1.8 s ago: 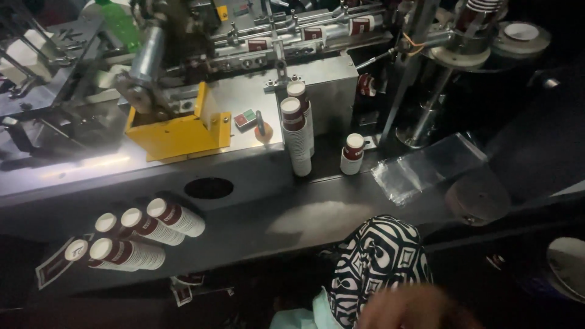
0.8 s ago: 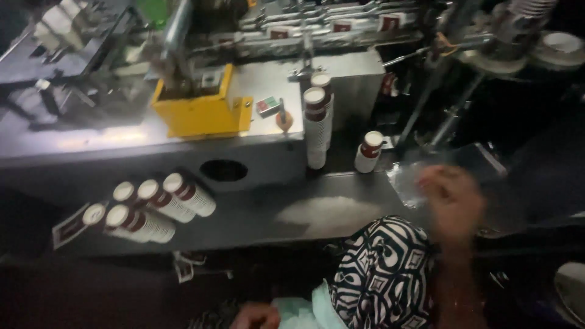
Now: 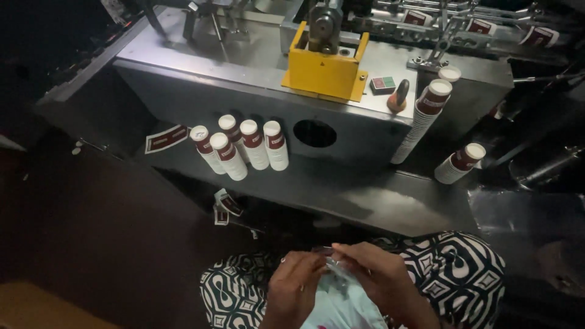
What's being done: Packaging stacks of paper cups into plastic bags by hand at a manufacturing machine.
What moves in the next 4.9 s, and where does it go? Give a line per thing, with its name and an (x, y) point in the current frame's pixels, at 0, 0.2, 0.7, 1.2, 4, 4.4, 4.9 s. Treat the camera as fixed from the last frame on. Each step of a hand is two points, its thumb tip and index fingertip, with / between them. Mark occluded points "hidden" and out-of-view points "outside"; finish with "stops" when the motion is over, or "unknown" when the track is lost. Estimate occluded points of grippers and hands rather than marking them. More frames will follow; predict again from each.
stack of white and maroon paper cups: (276, 145) (276, 145) (276, 145) (294, 176) hidden hidden hidden
clear plastic bag: (336, 283) (332, 290) (321, 234) (277, 185) hidden hidden hidden
clear plastic bag: hidden hidden hidden hidden (529, 189) (338, 261) (337, 284)
left hand: (324, 268)/(325, 258) (323, 269)/(321, 263) (297, 211)/(296, 209) (277, 169)/(276, 168) (315, 263)/(310, 258) (318, 259)/(313, 254) (325, 261)/(321, 257)
right hand: (344, 265)/(338, 241) (332, 269)/(331, 260) (304, 185)/(309, 187) (295, 152)/(294, 149) (495, 193)/(499, 183) (352, 254)/(358, 215) (332, 262)/(331, 255)

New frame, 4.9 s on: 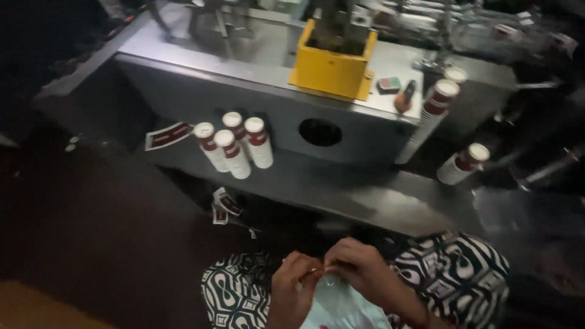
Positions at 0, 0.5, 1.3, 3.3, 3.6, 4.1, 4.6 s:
stack of white and maroon paper cups: (232, 154) (232, 154) (259, 214) hidden hidden hidden hidden
clear plastic bag: (333, 292) (266, 252) (263, 244) hidden hidden hidden hidden
clear plastic bag: hidden hidden hidden (531, 205) (340, 267) (331, 277) (305, 270)
left hand: (320, 269)/(316, 265) (249, 237)/(250, 227) (249, 219)/(248, 219) unknown
right hand: (327, 271)/(327, 263) (266, 204)/(266, 209) (251, 196)/(254, 192) (520, 195)/(521, 192) (348, 257)/(344, 249) (337, 261)/(331, 243) unknown

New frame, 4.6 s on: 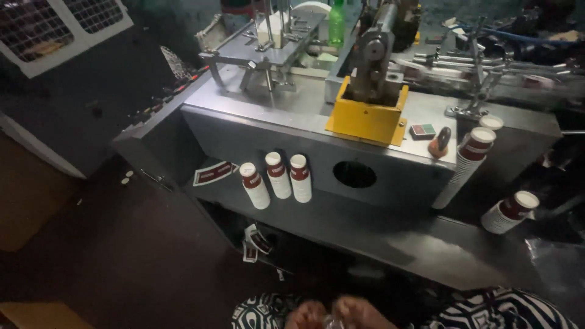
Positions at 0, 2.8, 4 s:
stack of white and maroon paper cups: (278, 175) (278, 175) (348, 223)

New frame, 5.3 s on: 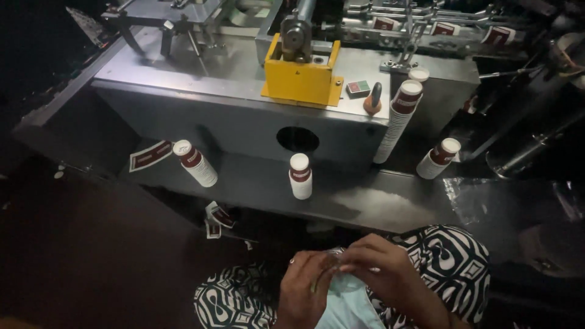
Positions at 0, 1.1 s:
stack of white and maroon paper cups: (301, 176) (325, 216)
clear plastic bag: (340, 279) (329, 210)
left hand: (331, 269)/(328, 257) (306, 224)/(306, 224)
right hand: (346, 265)/(343, 253) (323, 213)/(326, 210)

